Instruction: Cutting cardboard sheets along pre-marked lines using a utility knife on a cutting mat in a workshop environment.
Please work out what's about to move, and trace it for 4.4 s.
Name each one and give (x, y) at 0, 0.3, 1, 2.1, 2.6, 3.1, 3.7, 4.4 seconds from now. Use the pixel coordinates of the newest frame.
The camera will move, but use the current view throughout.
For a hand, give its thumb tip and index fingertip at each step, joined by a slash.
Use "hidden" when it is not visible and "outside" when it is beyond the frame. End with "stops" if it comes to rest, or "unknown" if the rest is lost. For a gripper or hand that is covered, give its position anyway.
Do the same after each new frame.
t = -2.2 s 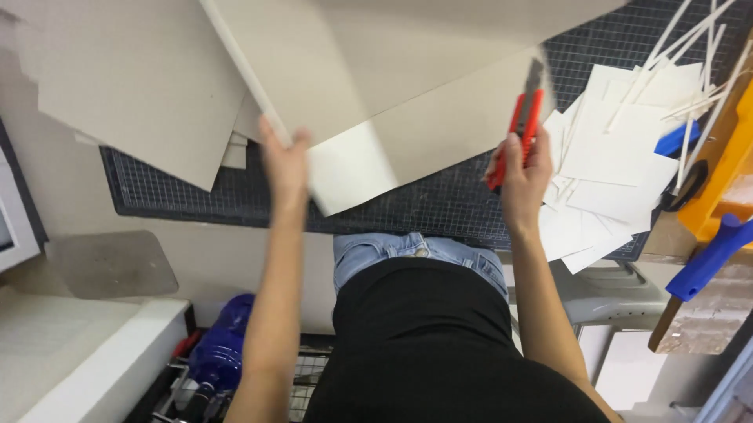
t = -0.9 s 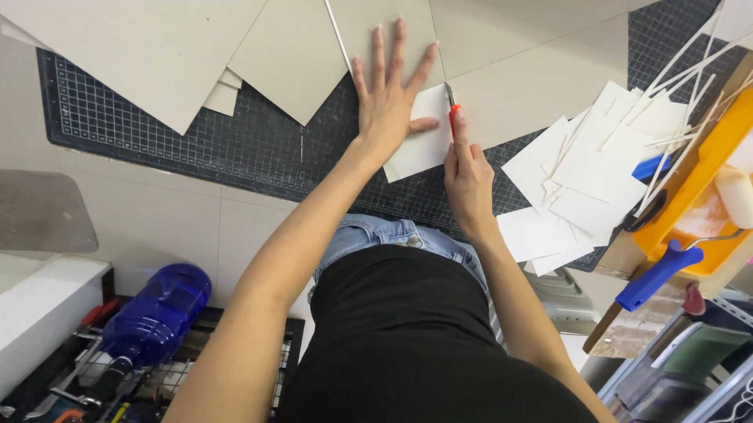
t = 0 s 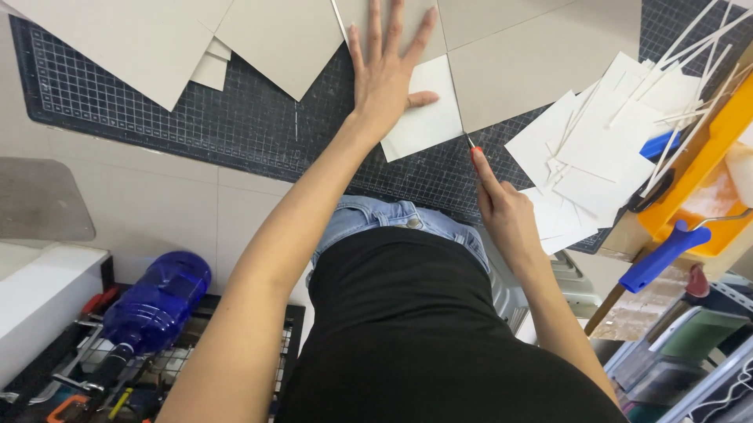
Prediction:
red utility knife: (476, 154) (499, 177) (533, 128) (495, 79) (492, 110) (518, 173) (570, 138) (472, 114)
grey scored cardboard sheet: (506, 35) (506, 35) outside outside outside outside outside (458, 0)
white square paper offcut: (424, 115) (424, 115) (475, 145) (544, 72) (544, 72) (544, 72) (544, 72) hidden
white square paper offcut: hidden hidden outside (292, 126) (292, 126) (292, 126) (280, 131) (403, 130)
left hand: (438, 99)/(434, 11) (423, 60)/outside (367, 131)/(360, 140) (468, 72)/(462, 25) (465, 71)/(461, 23) (460, 73)/(457, 25) (230, 9)/outside (328, 32)/outside
right hand: (481, 187)/(477, 151) (500, 191)/(500, 152) (516, 146)/(541, 106) (487, 114)/(499, 73) (493, 149)/(496, 104) (515, 186)/(515, 148) (563, 138)/(590, 123) (468, 133)/(488, 92)

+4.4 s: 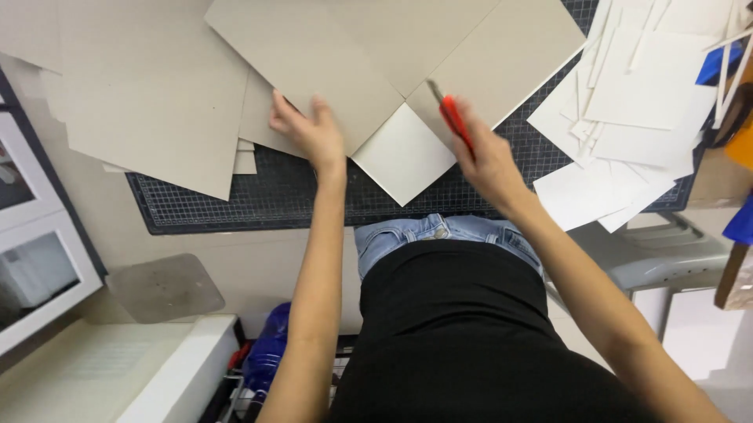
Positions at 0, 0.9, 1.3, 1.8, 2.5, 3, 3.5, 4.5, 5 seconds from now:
red utility knife: (454, 120) (421, 117) (441, 152) (452, 175) (572, 160) (535, 102) outside (501, 33) (501, 116)
grey scored cardboard sheet: (400, 35) (412, 89) (412, 89) (412, 89) (289, 60) (306, 38) (302, 29) stops
white square paper offcut: (404, 154) (398, 160) (398, 160) (398, 160) (542, 132) (519, 127) stops
left hand: (318, 99)/(277, 87) (408, 132)/(391, 62) (408, 126)/(389, 62) (399, 102)/(360, 54) (256, 141)/(251, 123) (367, 159)/(367, 184) outside outside outside
right hand: (458, 138)/(461, 96) (442, 146)/(420, 116) (466, 173)/(440, 150) (463, 199)/(445, 168) (563, 177)/(571, 144) (532, 105)/(532, 58) outside (504, 61)/(502, 12) (504, 142)/(504, 96)

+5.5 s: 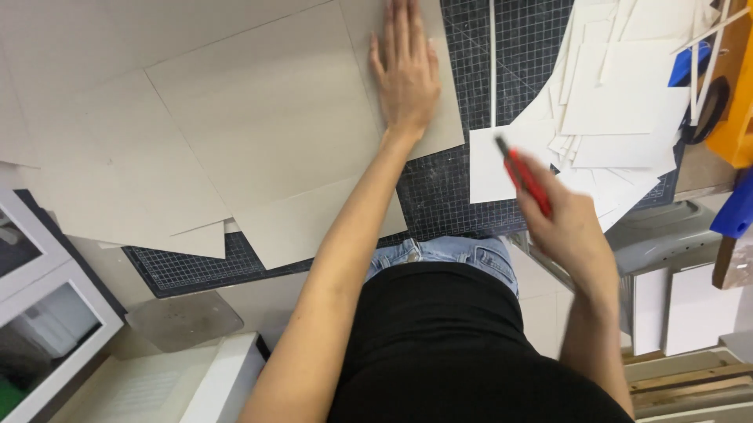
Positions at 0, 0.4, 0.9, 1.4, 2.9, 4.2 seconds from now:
red utility knife: (524, 179) (575, 192) (454, 8) outside outside outside
grey scored cardboard sheet: (265, 112) (265, 112) (274, 119) (303, 89) stops
white square paper offcut: (497, 167) (548, 194) (566, 194) stops
narrow white paper strip: (493, 65) (522, 57) (522, 70) (522, 80) stops
left hand: (433, 44)/(416, 4) (296, 5)/outside outside outside outside outside
right hand: (518, 200)/(509, 159) (566, 202)/(571, 165) (453, 19)/outside outside outside outside

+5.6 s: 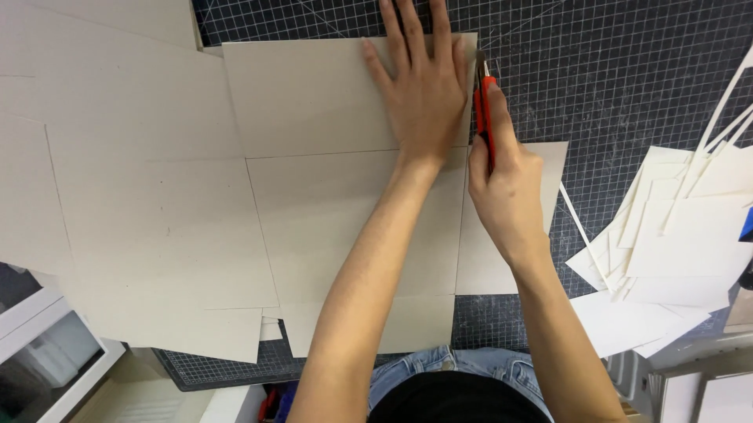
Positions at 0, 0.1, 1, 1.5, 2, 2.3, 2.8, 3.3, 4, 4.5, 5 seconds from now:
red utility knife: (485, 108) (483, 108) (482, 130) (482, 142) (481, 153) (486, 185) (572, 104) (554, 69) (475, 99) (473, 74) (470, 93)
grey scored cardboard sheet: (359, 223) (359, 223) (359, 223) (359, 223) (359, 223) (359, 223) (363, 237) (367, 240) (381, 232) stops
left hand: (464, 37)/outside (463, 37)/outside (461, 36)/outside (458, 35)/(438, 6) (457, 36)/(440, 9) (456, 39)/(440, 18) (475, 42)/(458, 54) (479, 37)/(464, 57) (434, 41)/outside stops
right hand: (485, 141)/(493, 81) (483, 142)/(493, 84) (481, 161)/(493, 111) (483, 175)/(490, 126) (479, 185)/(487, 132) (485, 216)/(489, 164) (515, 132)/(535, 106) (500, 95)/(535, 71) (481, 132)/(483, 80) (479, 107)/(481, 56) (480, 130)/(471, 76)

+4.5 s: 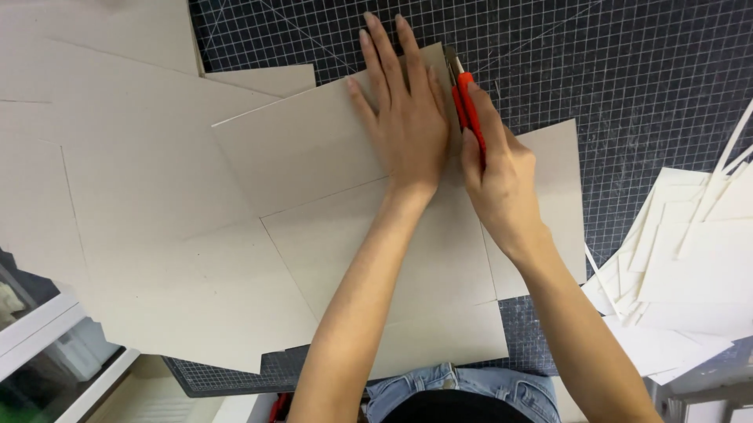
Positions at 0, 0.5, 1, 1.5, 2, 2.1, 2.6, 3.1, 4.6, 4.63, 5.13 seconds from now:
red utility knife: (466, 103) (463, 122) (472, 156) (612, 200) (597, 200) (600, 205) (466, 374) (522, 184) (507, 268) (507, 272) (610, 391)
grey scored cardboard sheet: (382, 249) (382, 249) (382, 249) (382, 249) (379, 244) (378, 240) (261, 193) (295, 225) stops
left hand: (427, 64)/(398, 21) (428, 65)/(397, 24) (428, 66)/(400, 30) (466, 93)/(421, 52) (291, 182)/(247, 177) (266, 167)/(228, 173) (394, 37)/(401, 9) (480, 149)/(465, 107) (482, 147)/(468, 111) (482, 147)/(468, 111) (496, 163)/(462, 130)
right hand: (473, 135)/(473, 86) (474, 158)/(463, 106) (482, 191)/(471, 144) (609, 216)/(621, 162) (577, 212)/(592, 213) (579, 217)/(597, 220) (464, 392)/(454, 362) (516, 205)/(533, 162) (508, 300)/(515, 258) (507, 304)/(514, 262) (602, 391)/(609, 335)

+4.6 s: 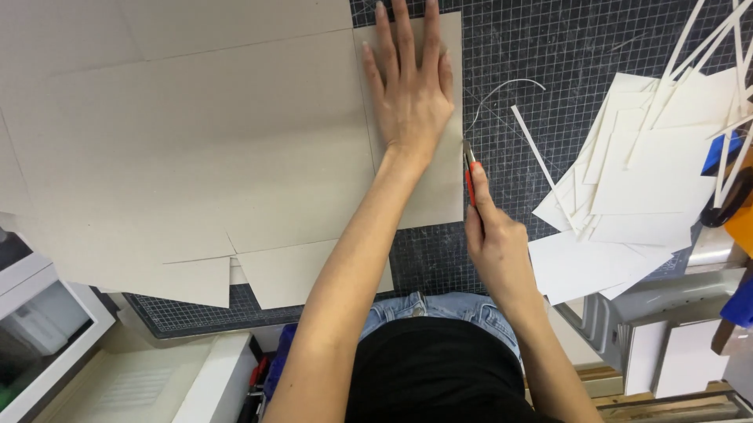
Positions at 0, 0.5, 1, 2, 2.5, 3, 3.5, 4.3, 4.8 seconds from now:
red utility knife: (471, 180) (562, 281) (513, 215) (467, 171) (544, 205) (705, 278) (485, 274) (472, 342) (528, 196)
grey scored cardboard sheet: (259, 143) (259, 143) (245, 207) hidden hidden hidden hidden hidden hidden
grey cardboard sheet with white corners: hidden hidden hidden hidden hidden hidden (260, 214) (280, 213) (310, 229)
left hand: (446, 50)/(432, 4) (461, 70)/(426, 28) (237, 203)/(208, 193) (73, 140)/(26, 110) unknown
right hand: (471, 214)/(477, 167) (555, 281)/(562, 231) (501, 225)/(503, 207) (445, 208)/(439, 154) unknown

